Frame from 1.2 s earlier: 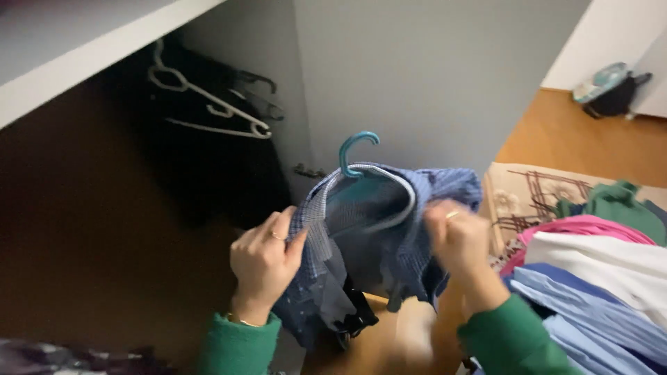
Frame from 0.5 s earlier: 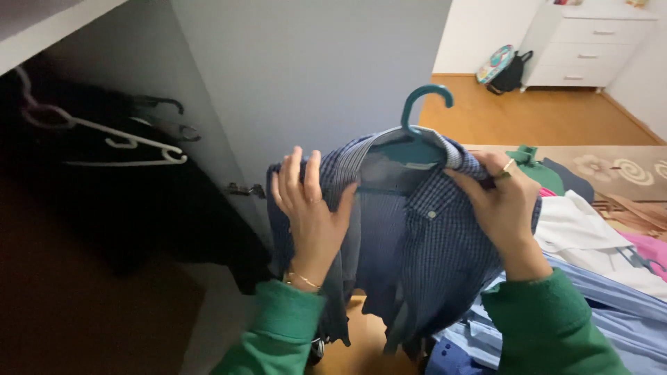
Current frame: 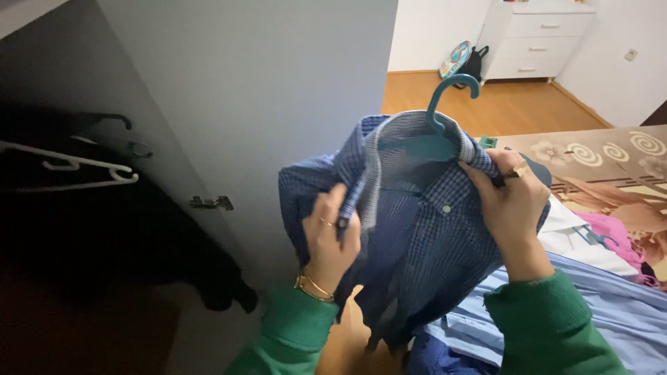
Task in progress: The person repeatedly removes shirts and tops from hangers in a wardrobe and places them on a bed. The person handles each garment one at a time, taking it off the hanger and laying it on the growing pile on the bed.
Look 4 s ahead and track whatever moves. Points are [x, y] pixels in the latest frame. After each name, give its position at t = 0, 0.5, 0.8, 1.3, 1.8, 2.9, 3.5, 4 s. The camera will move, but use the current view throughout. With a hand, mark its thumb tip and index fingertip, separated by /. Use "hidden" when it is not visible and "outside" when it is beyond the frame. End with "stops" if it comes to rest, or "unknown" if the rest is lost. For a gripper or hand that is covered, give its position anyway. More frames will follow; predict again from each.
blue checked shirt on teal hanger: [412, 224] [449, 223] [551, 238] outside outside outside outside outside
left hand: [348, 211]/[341, 188] [405, 168]/[401, 140] [507, 170]/[515, 136] outside outside [647, 368]/[643, 343] [579, 332]/[585, 325] [536, 236]/[548, 227]
right hand: [469, 164]/[485, 157] [513, 204]/[507, 206] [635, 234]/[623, 227] outside outside outside outside [645, 246]/[649, 242]

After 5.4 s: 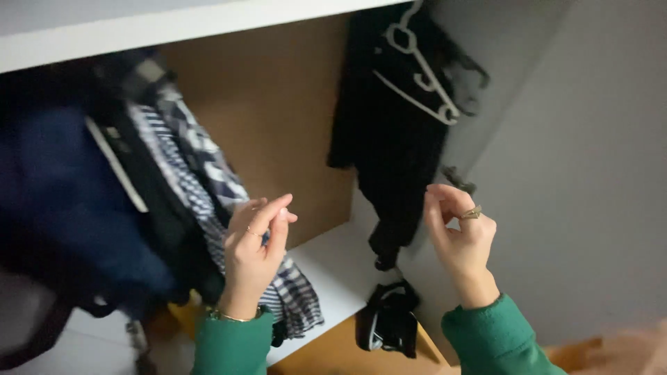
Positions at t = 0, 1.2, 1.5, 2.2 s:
left hand: [282, 211]/[290, 195] [178, 204]/[179, 188] [174, 206]/[174, 190] [195, 205]/[198, 190]
right hand: [431, 198]/[430, 192] [177, 123]/[205, 132] [181, 118]/[205, 124] [220, 132]/[250, 138]

